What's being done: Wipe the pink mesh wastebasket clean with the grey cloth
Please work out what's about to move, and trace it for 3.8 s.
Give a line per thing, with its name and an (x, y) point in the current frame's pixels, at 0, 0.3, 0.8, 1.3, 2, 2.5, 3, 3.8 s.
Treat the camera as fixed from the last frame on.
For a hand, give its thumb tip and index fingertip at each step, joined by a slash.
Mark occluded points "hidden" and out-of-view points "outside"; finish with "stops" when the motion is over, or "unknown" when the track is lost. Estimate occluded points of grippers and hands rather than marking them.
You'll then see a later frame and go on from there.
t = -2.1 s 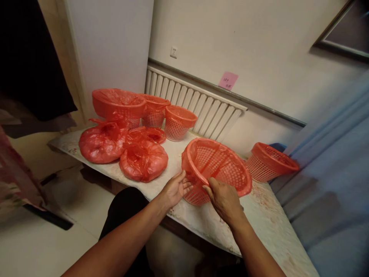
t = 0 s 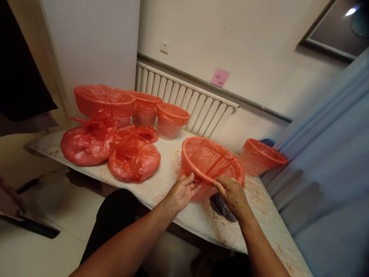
left hand: (196, 175)/(194, 173) (198, 181)/(196, 177) (198, 181)/(196, 179) (200, 181)/(198, 182) (204, 187)/(202, 190) (201, 180)/(199, 181) (196, 178)/(194, 178) (194, 183)/(191, 180)
right hand: (213, 181)/(214, 187) (212, 181)/(215, 189) (212, 180)/(216, 189) (212, 180)/(216, 188) (213, 180)/(215, 188) (202, 174)/(205, 181) (225, 188)/(223, 188) (206, 179)/(211, 186)

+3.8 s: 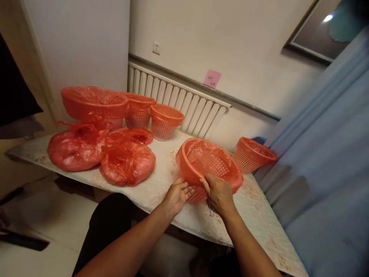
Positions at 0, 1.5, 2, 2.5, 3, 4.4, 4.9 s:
left hand: (189, 183)/(187, 181) (195, 183)/(194, 178) (194, 179)/(193, 175) (187, 176)/(187, 176) (190, 188)/(189, 182) (200, 189)/(200, 188) (199, 185)/(196, 183)
right hand: (201, 179)/(206, 185) (216, 187)/(217, 190) (202, 180)/(206, 186) (202, 180)/(206, 185) (202, 180)/(206, 185) (203, 180)/(203, 182) (221, 187)/(218, 186)

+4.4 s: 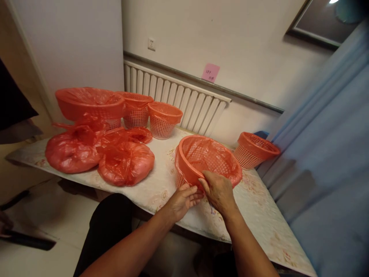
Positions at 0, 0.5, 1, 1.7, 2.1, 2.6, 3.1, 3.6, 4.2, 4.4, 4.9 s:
left hand: (199, 188)/(199, 187) (197, 184)/(195, 181) (182, 167)/(186, 171) (190, 180)/(190, 179) (196, 193)/(198, 189) (197, 184)/(195, 184) (186, 172)/(190, 173) (191, 188)/(189, 187) (196, 197)/(195, 192) (196, 192)/(193, 192) (193, 180)/(191, 181)
right hand: (201, 179)/(202, 180) (220, 185)/(218, 184) (196, 176)/(201, 181) (195, 173)/(199, 178) (195, 173)/(199, 177) (216, 185)/(214, 184) (196, 178)/(202, 182) (197, 177)/(202, 181) (197, 177)/(198, 175) (210, 184)/(208, 173) (201, 180)/(206, 184)

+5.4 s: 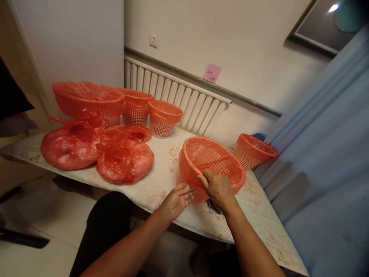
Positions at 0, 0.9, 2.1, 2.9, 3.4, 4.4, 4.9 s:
pink mesh wastebasket with red liner: (210, 168) (211, 167) (211, 168) (210, 165) (206, 159) (201, 158) (201, 157)
left hand: (191, 187)/(188, 187) (199, 185)/(199, 183) (194, 189)/(191, 185) (198, 181)/(199, 183) (195, 175)/(196, 177) (183, 159)/(187, 164) (190, 175)/(193, 168)
right hand: (200, 176)/(204, 180) (199, 176)/(201, 178) (205, 178)/(209, 182) (202, 176)/(207, 182) (198, 169)/(203, 177) (202, 170)/(203, 172) (201, 167)/(202, 171)

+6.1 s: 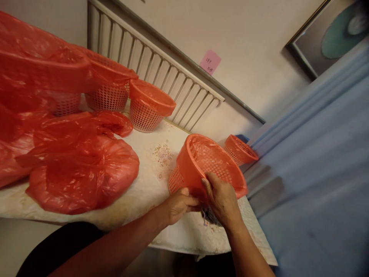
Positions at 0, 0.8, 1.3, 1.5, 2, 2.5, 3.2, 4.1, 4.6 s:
pink mesh wastebasket with red liner: (208, 170) (213, 171) (219, 177) (218, 177) (223, 182) (221, 185) stops
left hand: (205, 201)/(206, 194) (188, 206)/(191, 209) (217, 186)/(214, 184) (209, 183)/(203, 181) (218, 196)/(214, 188) (205, 187)/(195, 184) (212, 195)/(201, 191) (215, 196)/(205, 192) (213, 192)/(200, 189)
right hand: (204, 179)/(204, 182) (221, 192)/(222, 197) (250, 185)/(240, 182) (254, 186)/(246, 182) (226, 196)/(225, 198) (248, 202)/(254, 189) (243, 208)/(238, 200) (262, 211)/(262, 207) (242, 207)/(234, 200)

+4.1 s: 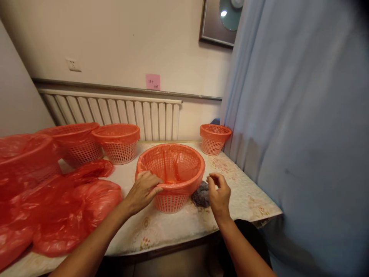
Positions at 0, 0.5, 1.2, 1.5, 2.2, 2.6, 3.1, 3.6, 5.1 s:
left hand: (163, 187)/(161, 188) (161, 185)/(156, 188) (169, 187)/(165, 191) (168, 186)/(163, 190) (169, 187)/(166, 190) (160, 183)/(159, 187) (167, 186)/(167, 189) (164, 184)/(167, 180) (171, 181)/(170, 185)
right hand: (210, 178)/(209, 175) (190, 184)/(193, 182) (178, 190)/(182, 187) (195, 181)/(193, 177) (178, 190)/(182, 187) (187, 184)/(189, 182) (179, 188)/(182, 185) (180, 185)/(186, 185) (192, 183)/(193, 180)

